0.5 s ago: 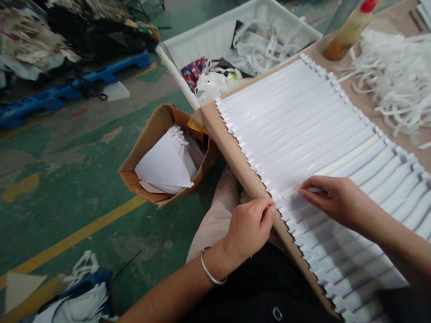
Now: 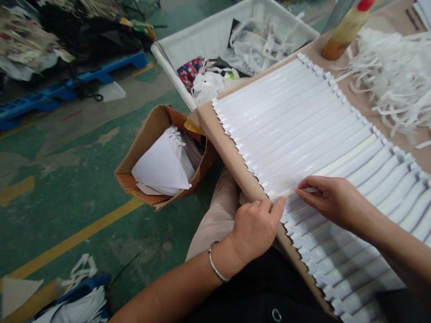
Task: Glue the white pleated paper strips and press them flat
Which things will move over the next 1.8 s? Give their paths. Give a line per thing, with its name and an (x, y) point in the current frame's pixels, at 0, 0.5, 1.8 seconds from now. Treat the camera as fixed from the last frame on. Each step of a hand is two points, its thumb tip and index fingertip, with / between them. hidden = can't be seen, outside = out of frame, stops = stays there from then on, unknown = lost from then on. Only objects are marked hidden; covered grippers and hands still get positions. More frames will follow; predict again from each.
left hand: (275, 213)/(283, 198) (269, 212)/(280, 198) (265, 210)/(279, 198)
right hand: (296, 193)/(299, 197) (362, 153)/(367, 155) (374, 137)/(374, 143)

